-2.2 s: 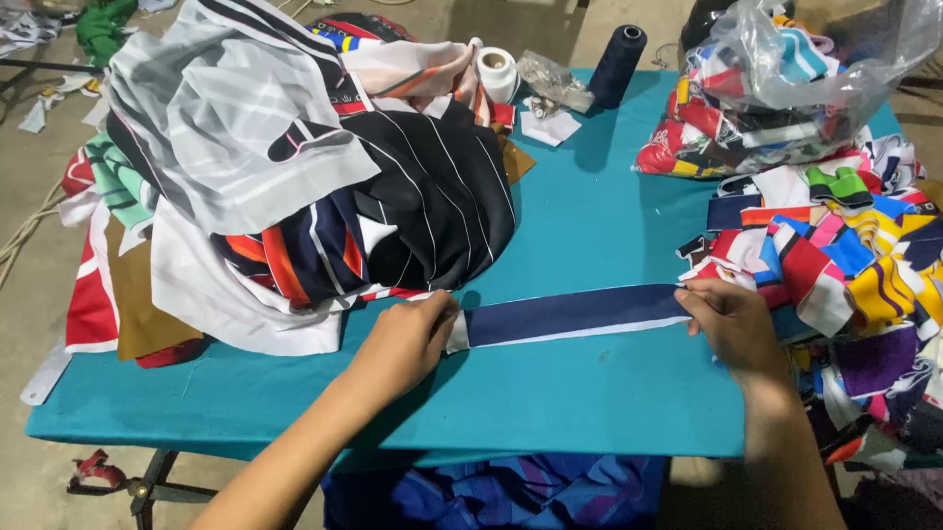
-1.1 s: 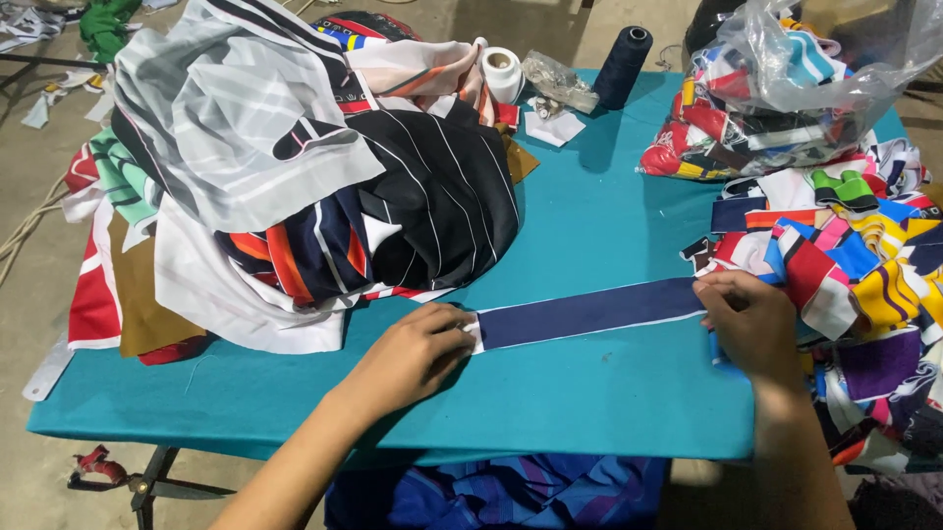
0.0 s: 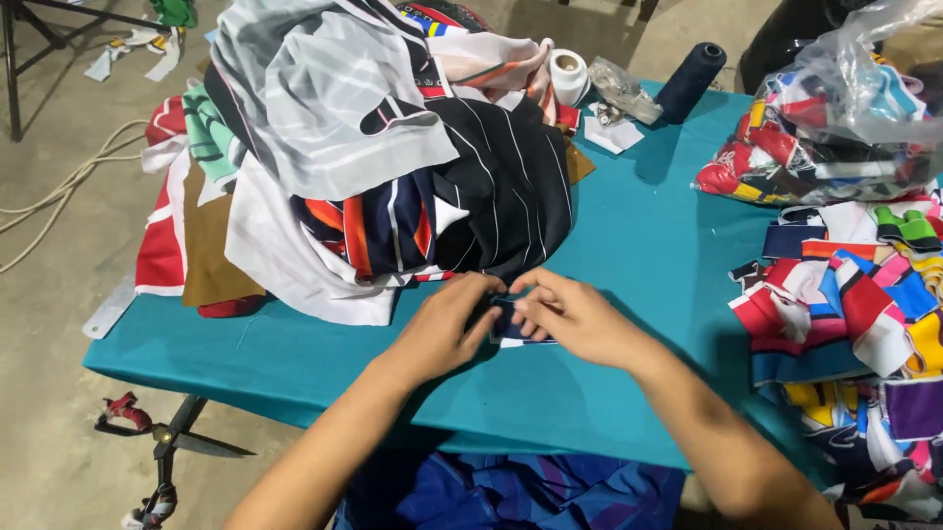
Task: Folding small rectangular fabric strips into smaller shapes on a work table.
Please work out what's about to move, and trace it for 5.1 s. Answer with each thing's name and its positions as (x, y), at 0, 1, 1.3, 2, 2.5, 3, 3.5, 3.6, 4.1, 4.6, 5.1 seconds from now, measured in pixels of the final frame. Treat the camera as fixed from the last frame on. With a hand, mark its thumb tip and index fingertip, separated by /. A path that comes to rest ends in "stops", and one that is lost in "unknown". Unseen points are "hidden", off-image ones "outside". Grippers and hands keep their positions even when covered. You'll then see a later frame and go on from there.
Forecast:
navy fabric strip with white edges: (513, 322) (559, 325) (560, 325) (580, 281) (582, 281) (586, 282) (591, 281) (591, 282) (590, 279) (596, 294) (593, 301)
left hand: (495, 313)/(505, 292) (504, 331)/(516, 319) (530, 326)/(542, 295) (530, 282)/(538, 285) (534, 280)/(540, 278) (529, 294)/(544, 280) (524, 284)/(546, 280) (534, 292)/(547, 281) (536, 277)/(555, 274) (558, 325)/(587, 286) (565, 333)/(562, 334)
right hand: (523, 306)/(512, 294) (602, 315)/(595, 298) (596, 316)/(582, 297) (635, 273)/(630, 251) (623, 280)/(613, 271) (623, 282)/(614, 275) (619, 288)/(609, 279) (620, 288)/(609, 279) (619, 286)/(609, 279) (636, 270)/(641, 259) (629, 274)/(628, 264)

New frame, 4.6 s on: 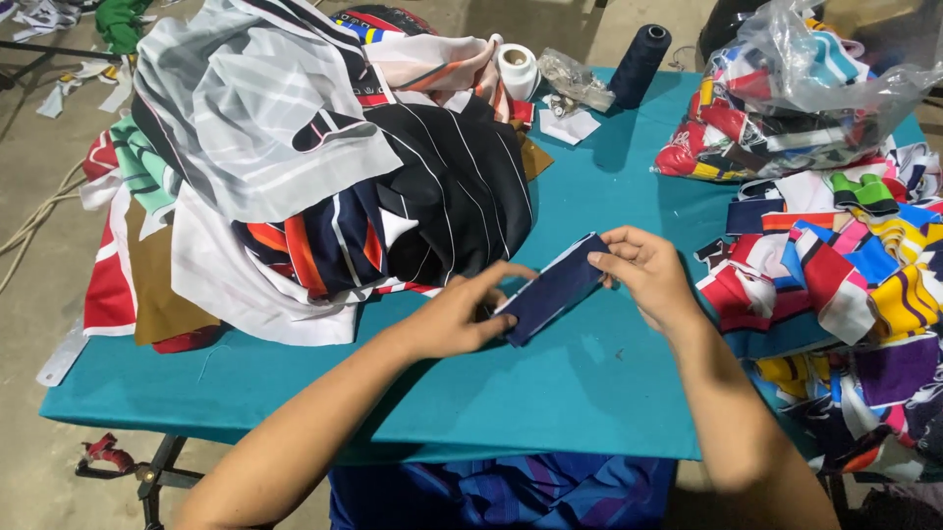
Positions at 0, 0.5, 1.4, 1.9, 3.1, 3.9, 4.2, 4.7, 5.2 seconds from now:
navy fabric strip with white edges: (553, 289) (551, 296) (522, 326) (514, 323) (529, 296) (538, 296) (540, 303) (539, 303) (532, 305)
left hand: (513, 326)/(538, 283) (523, 332)/(520, 333) (507, 301)/(509, 294) (517, 316)/(521, 286) (505, 297)/(513, 283) (510, 289)/(512, 283) (514, 297)/(521, 294) (511, 294)/(521, 292) (525, 301)/(521, 252)
right hand: (593, 260)/(598, 248) (587, 264)/(585, 255) (533, 297)/(535, 290) (529, 307)/(526, 304) (530, 305)/(531, 296) stops

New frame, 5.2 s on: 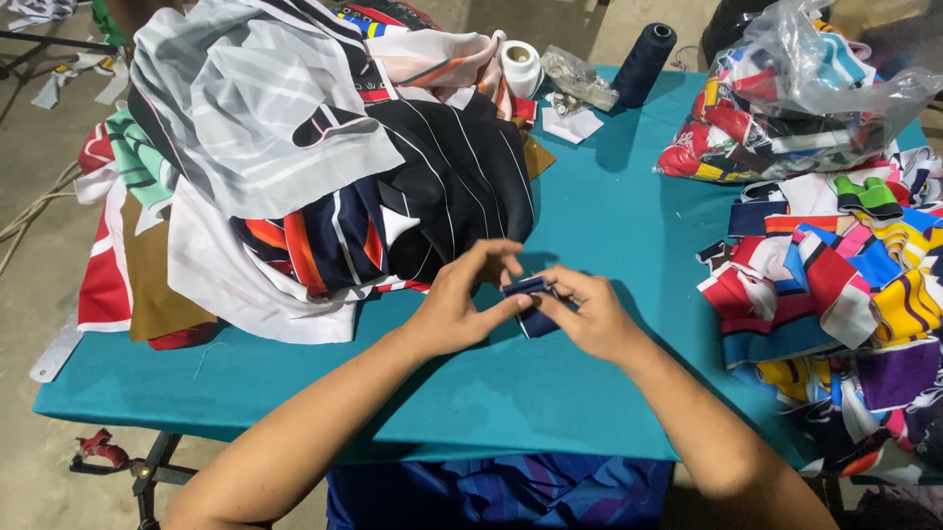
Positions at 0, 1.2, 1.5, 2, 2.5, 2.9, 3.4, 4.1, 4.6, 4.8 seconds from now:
navy fabric strip with white edges: (535, 305) (527, 308) (533, 303) (549, 281) (544, 284) (541, 289) (543, 279) (547, 273) (562, 257) (588, 253)
left hand: (528, 300)/(525, 251) (516, 305)/(512, 306) (526, 307)/(522, 303) (537, 280)/(541, 276) (529, 283)/(540, 277) (533, 256)/(541, 274) (535, 279)/(539, 269) (536, 286)/(548, 275) (528, 266)/(540, 245) (574, 262)/(576, 242)
right hand: (535, 298)/(526, 293) (536, 300)/(529, 294) (540, 299)/(531, 291) (555, 278)/(550, 267) (553, 283)/(544, 268) (560, 281)/(545, 274) (555, 273)/(545, 269) (552, 287)/(552, 271) (578, 252)/(578, 248) (588, 250)/(596, 246)

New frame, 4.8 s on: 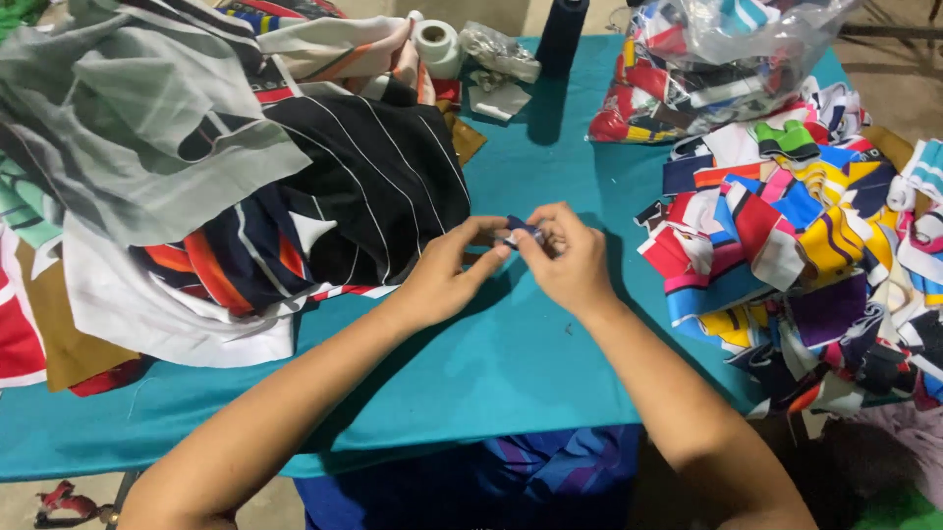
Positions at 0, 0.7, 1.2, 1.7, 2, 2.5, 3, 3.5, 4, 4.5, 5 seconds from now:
navy fabric strip with white edges: (520, 233) (553, 188) (618, 166) hidden hidden hidden hidden hidden hidden hidden hidden
navy fabric strip with white edges: (685, 174) (685, 174) (685, 174) (685, 174) (685, 174) (685, 174) (693, 176) (592, 228) (472, 275) (466, 283) (477, 258)
left hand: (505, 244)/(507, 223) (552, 193)/(556, 172) (547, 196)/(552, 197) (553, 203)/(551, 210) (555, 204)/(549, 211) (553, 217)/(559, 219) (686, 199)/(687, 157) (613, 227)/(579, 235) (457, 284)/(453, 273) (460, 289)/(465, 271) (467, 271)/(466, 270)
right hand: (523, 229)/(529, 224) (548, 193)/(554, 186) (637, 176)/(655, 162) outside/(835, 21) (612, 233)/(627, 201) (822, 194)/(809, 252) (775, 216)/(779, 228) (782, 223)/(777, 228) (720, 217)/(732, 195) (479, 288)/(471, 254) (518, 236)/(514, 250)

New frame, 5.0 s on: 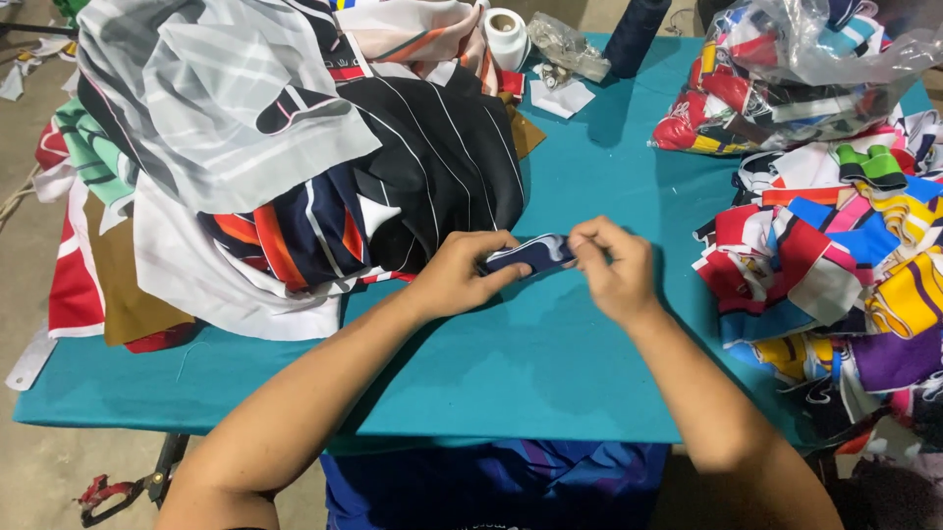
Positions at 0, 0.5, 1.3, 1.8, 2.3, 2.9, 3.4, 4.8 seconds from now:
navy fabric strip with white edges: (530, 255) (546, 238) (542, 256) (526, 240) (548, 244) (515, 275) (521, 284) (506, 278)
left hand: (523, 267)/(522, 266) (521, 265)/(531, 256) (506, 241)/(523, 233) (490, 227)/(500, 212) (541, 265)/(544, 209) (499, 267)/(517, 250) (497, 288)/(521, 273) (525, 265)/(537, 255)
right hand: (576, 236)/(569, 250) (610, 218)/(603, 221) (591, 230)/(603, 186) (547, 256)/(543, 238) (555, 259)/(556, 247) (570, 253)/(554, 242) (562, 250)/(569, 249) (544, 277)/(530, 233)

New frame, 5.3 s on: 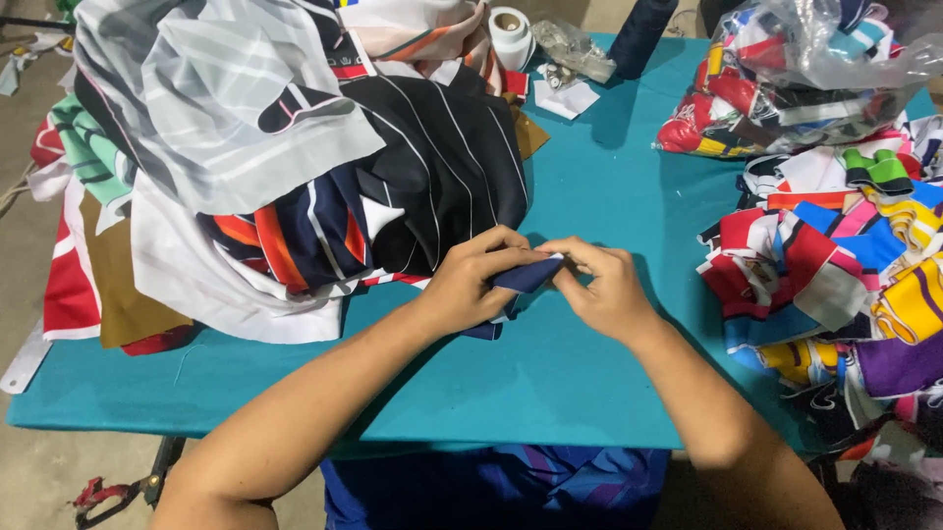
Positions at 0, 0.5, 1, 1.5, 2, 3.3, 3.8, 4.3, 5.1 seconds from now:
navy fabric strip with white edges: (520, 280) (516, 279) (514, 274) (513, 280) (515, 275) (531, 260) (572, 255) (558, 264) (552, 267)
left hand: (530, 264)/(546, 258) (530, 266)/(542, 259) (530, 263)/(540, 255) (512, 272)/(522, 263) (534, 296)/(533, 275) (519, 260)/(526, 260) (524, 287)/(530, 283) (550, 278)/(565, 279) (540, 282)/(555, 279)
right hand: (549, 263)/(531, 249) (550, 270)/(532, 258) (543, 267)/(530, 258) (554, 261)/(540, 257) (581, 238)/(573, 234) (605, 217)/(597, 209) (671, 198)/(665, 189) (619, 211)/(636, 185) (541, 292)/(533, 273)

